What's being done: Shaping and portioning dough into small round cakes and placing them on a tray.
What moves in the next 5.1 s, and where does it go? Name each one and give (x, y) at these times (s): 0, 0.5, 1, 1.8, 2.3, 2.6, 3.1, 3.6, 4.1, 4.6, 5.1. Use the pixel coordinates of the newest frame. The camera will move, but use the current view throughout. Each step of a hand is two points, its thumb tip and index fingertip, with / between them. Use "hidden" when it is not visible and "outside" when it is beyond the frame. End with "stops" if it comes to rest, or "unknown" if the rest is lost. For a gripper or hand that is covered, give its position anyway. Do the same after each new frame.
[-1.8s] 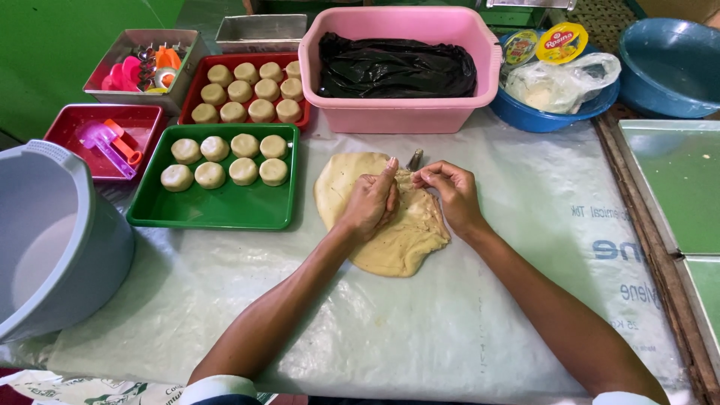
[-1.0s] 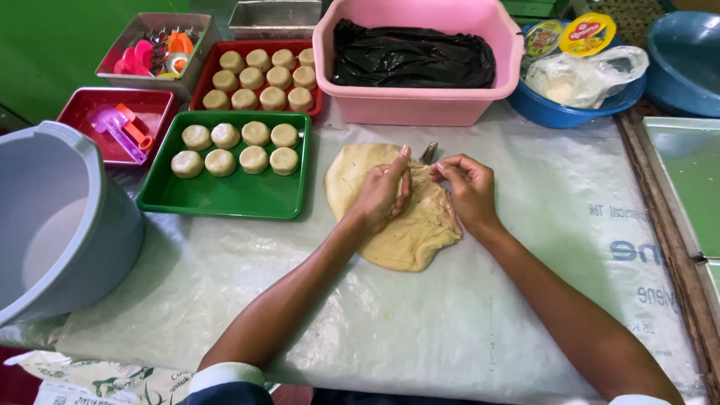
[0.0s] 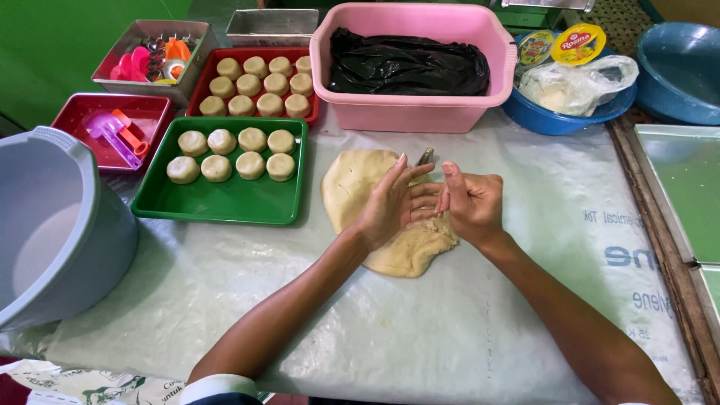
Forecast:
small round piece of dough: hidden (408, 195) (397, 191) (403, 197) (404, 191) (394, 187) (389, 184) (392, 188) (389, 184) (410, 182) (435, 178)
left hand: (400, 154)/(435, 165) (410, 160)/(426, 146) (414, 168)/(415, 194) (420, 165)/(416, 197) (417, 160)/(415, 194) (407, 157)/(411, 188) (403, 176)/(416, 174) (410, 173)/(415, 189) (415, 172)/(406, 201) (385, 142)/(423, 165) (381, 139)/(423, 150)
right hand: (450, 164)/(446, 213) (404, 205)/(408, 153) (407, 200)/(408, 177) (408, 188)/(407, 184) (413, 184)/(410, 178) (428, 186)/(424, 176) (439, 232)/(432, 237) (440, 249)/(428, 234) (439, 246)/(434, 241) (395, 202)/(395, 162) (454, 134)/(407, 161)

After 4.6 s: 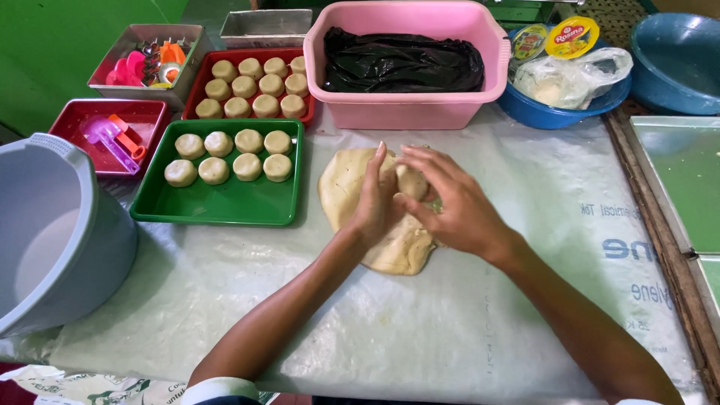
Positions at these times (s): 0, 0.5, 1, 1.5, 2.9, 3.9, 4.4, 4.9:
small round piece of dough: (412, 181) (437, 177) hidden hidden (473, 216) (466, 208) (462, 204) hidden
left hand: (385, 141)/(425, 163) (382, 138)/(425, 148) (391, 163)/(431, 134) (375, 155)/(386, 104) (506, 266)/(469, 163) (469, 237)/(433, 113) (511, 243)/(460, 141) (447, 172)/(417, 109)
right hand: (397, 202)/(396, 161) (456, 132)/(408, 160) (414, 202)/(431, 123) (410, 183)/(420, 121) (532, 144)/(475, 104) (456, 187)/(418, 178) (524, 133)/(461, 102) (447, 174)/(393, 155)

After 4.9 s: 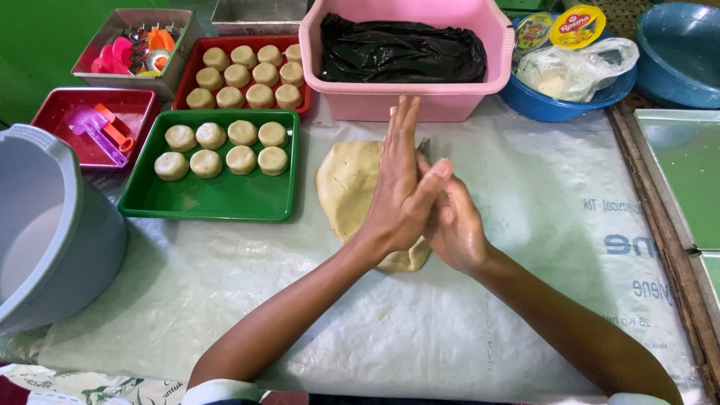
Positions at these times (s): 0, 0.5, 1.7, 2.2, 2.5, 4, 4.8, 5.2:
small round piece of dough: hidden hidden (429, 162) (426, 171) (424, 173) (435, 183) (420, 177) (409, 178)
left hand: (449, 165)/(417, 97) (513, 252)/(490, 138) (438, 140)/(401, 119) (445, 153)/(416, 133) (450, 158)/(421, 123) (447, 164)/(423, 130) (433, 157)/(401, 136) (421, 172)/(391, 141)
right hand: (448, 167)/(391, 146) (478, 154)/(415, 128) (457, 155)/(430, 121) (407, 189)/(415, 157) (413, 205)/(399, 148) (411, 202)/(408, 164) (392, 206)/(396, 170) (384, 198)/(389, 165)

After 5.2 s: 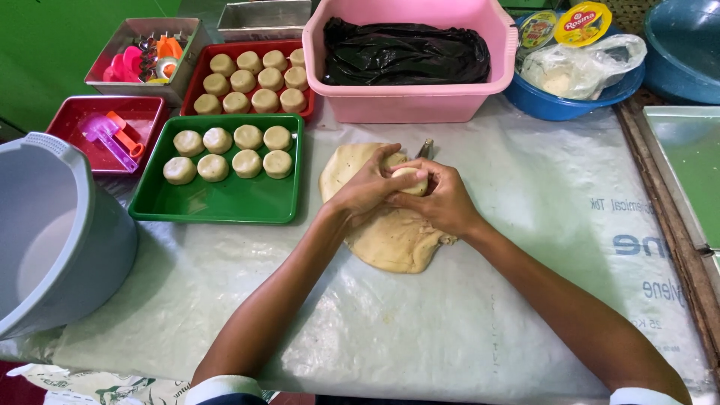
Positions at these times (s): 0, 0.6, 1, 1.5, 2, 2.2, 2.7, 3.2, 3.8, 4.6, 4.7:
small round piece of dough: (409, 181) (405, 188) (417, 187) (402, 179) (392, 173) (394, 172) (397, 181) (400, 185) stops
left hand: (420, 175)/(392, 146) (408, 173)/(403, 152) (417, 190)/(407, 154) (424, 200)/(412, 151) (425, 185)/(415, 154) (430, 179)/(420, 159) (434, 199)/(416, 189) (430, 203)/(417, 194) stops
right hand: (385, 201)/(389, 169) (391, 216)/(393, 185) (389, 206)/(403, 173) (391, 201)/(398, 161) (403, 187)/(404, 154) (404, 183)/(399, 157) (403, 187)/(397, 171) (403, 187)/(389, 172) (403, 188)/(389, 169) (398, 193)/(384, 179) (399, 197)/(381, 181)

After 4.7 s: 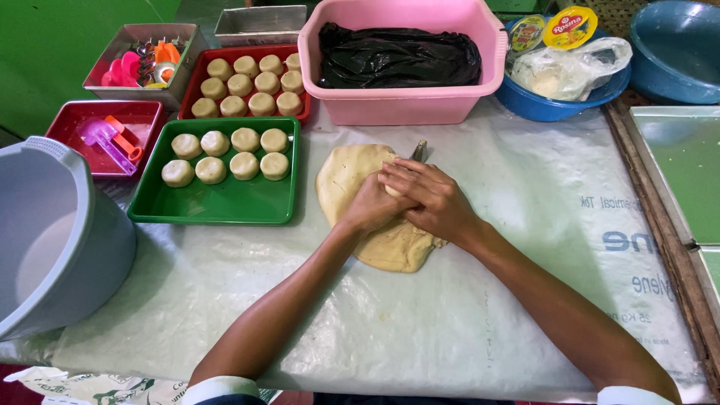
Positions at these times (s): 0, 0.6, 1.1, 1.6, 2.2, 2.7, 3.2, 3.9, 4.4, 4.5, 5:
small round piece of dough: (395, 187) (392, 180) (393, 180) (401, 177) (402, 180) (409, 186) (413, 197) (415, 186) (414, 190) stops
left hand: (425, 205)/(414, 192) (414, 183)/(414, 178) (419, 175)/(403, 156) (412, 170)/(395, 146) (416, 176)/(404, 147) (418, 188)/(406, 147) (424, 190)/(409, 148) (423, 191)/(405, 147) (426, 199)/(407, 144) (427, 206)/(407, 145) (418, 179)/(407, 150)
right hand: (397, 197)/(380, 180) (386, 202)/(392, 158) (389, 197)/(395, 167) (392, 192)/(402, 167) (392, 194)/(400, 167) (392, 200)/(398, 172) (388, 205)/(392, 174) (401, 188)/(406, 176) (396, 196)/(400, 177) stops

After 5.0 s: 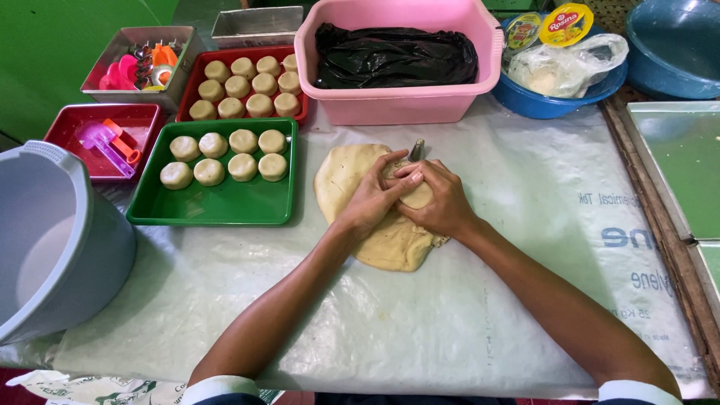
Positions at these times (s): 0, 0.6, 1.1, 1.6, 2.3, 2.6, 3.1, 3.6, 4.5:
small round piece of dough: (415, 192) (411, 189) (417, 188) (414, 194) (407, 186) (409, 189) (422, 179) (522, 125) (313, 105)
left hand: (416, 178)/(405, 151) (419, 186)/(401, 151) (429, 200)/(407, 146) (417, 184)/(399, 150) (428, 197)/(403, 150) (422, 201)/(402, 148) (434, 179)/(411, 134) (493, 142)/(505, 145) (607, 221)/(605, 217)
right hand: (393, 198)/(398, 180) (391, 198)/(401, 180) (396, 193)/(400, 179) (391, 201)/(392, 185) (396, 194)/(397, 175) (396, 198)/(390, 177) (417, 192)/(403, 169) (527, 149)/(524, 99) (306, 118)/(316, 98)

